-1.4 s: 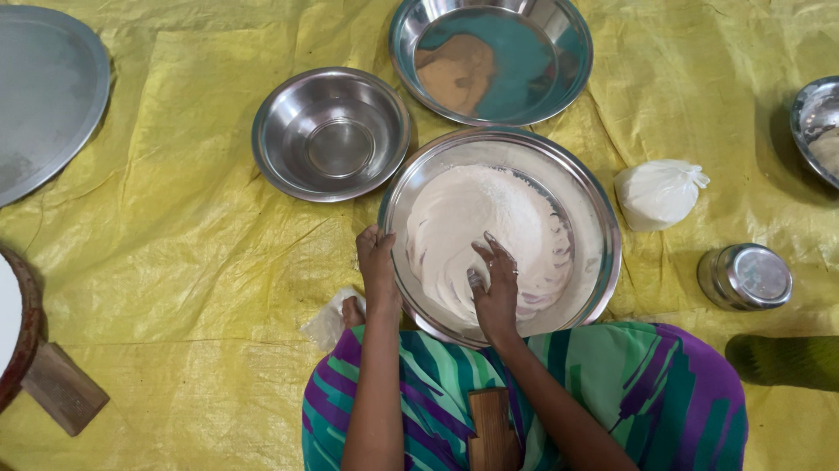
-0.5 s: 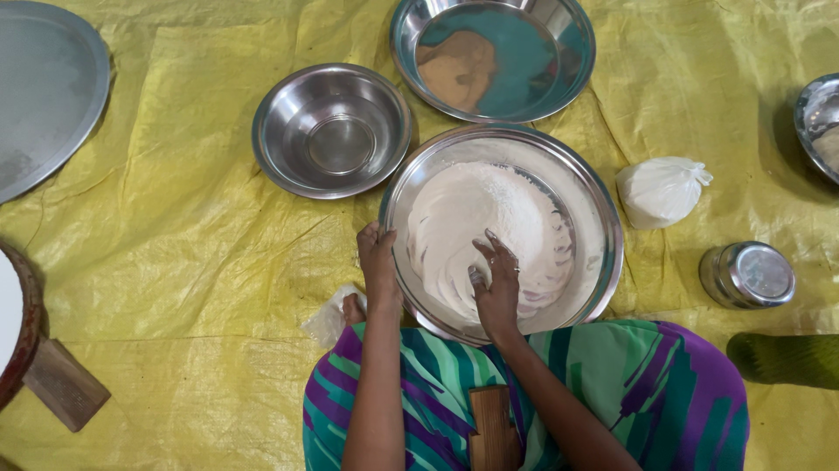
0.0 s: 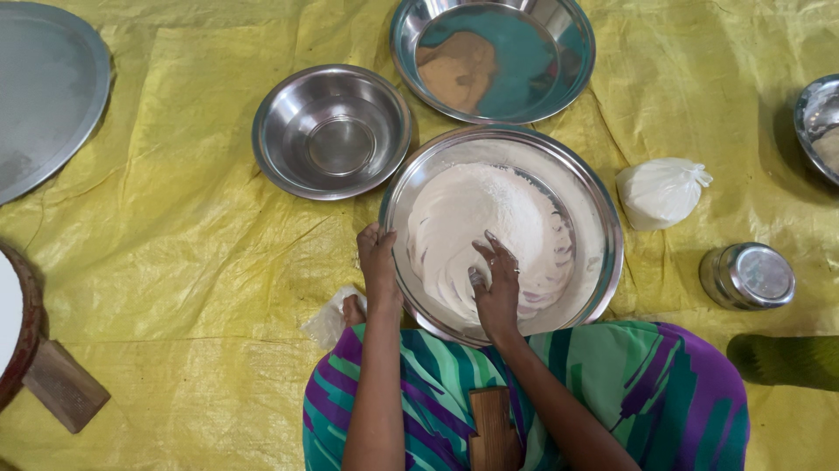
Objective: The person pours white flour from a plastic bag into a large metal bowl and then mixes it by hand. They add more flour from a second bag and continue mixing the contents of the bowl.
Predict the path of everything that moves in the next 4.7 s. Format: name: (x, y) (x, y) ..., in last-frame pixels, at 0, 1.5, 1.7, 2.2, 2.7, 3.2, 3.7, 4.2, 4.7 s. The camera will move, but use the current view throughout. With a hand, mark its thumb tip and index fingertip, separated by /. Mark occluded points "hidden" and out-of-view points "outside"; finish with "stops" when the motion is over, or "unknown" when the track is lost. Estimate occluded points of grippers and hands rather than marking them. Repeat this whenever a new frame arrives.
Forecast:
right hand: (474, 273)/(475, 245) (548, 203)/(541, 187) (542, 191)/(536, 174) (506, 192)/(497, 186) (481, 213)/(484, 197) (488, 175)/(480, 172) (498, 222)/(488, 217) (472, 167)/(465, 160) (484, 207)/(484, 207)

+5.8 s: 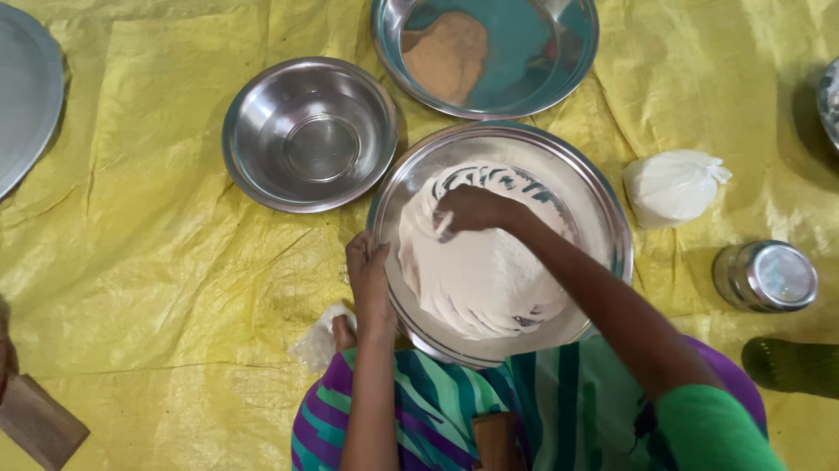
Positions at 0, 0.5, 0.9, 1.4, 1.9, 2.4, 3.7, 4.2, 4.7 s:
right hand: (446, 240)/(438, 227) (500, 206)/(475, 205) (410, 216)/(413, 209) (451, 276)/(437, 272) (551, 244)/(552, 219) (522, 221)/(517, 206) (535, 293)/(545, 256) (463, 289)/(512, 257) (515, 254)/(522, 219)

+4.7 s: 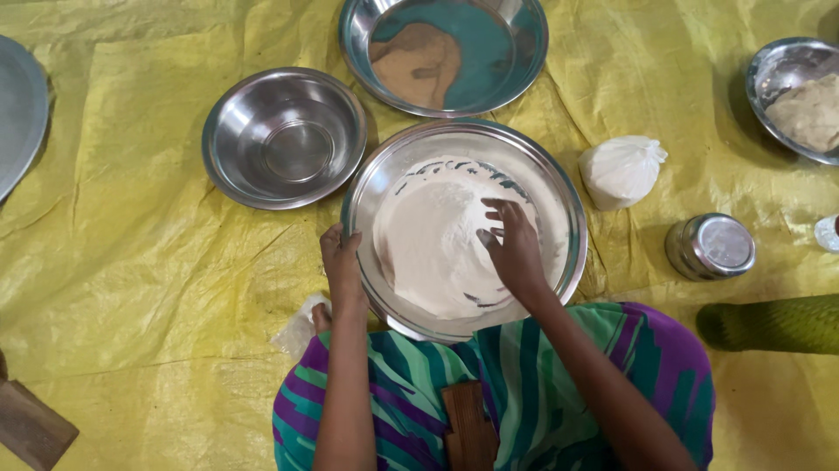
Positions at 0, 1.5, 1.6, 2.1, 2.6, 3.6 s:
right hand: (479, 233)/(484, 201) (480, 249)/(482, 222) (479, 249)/(481, 221) (473, 253)/(472, 227) (426, 298)/(404, 280) (398, 263)/(386, 239)

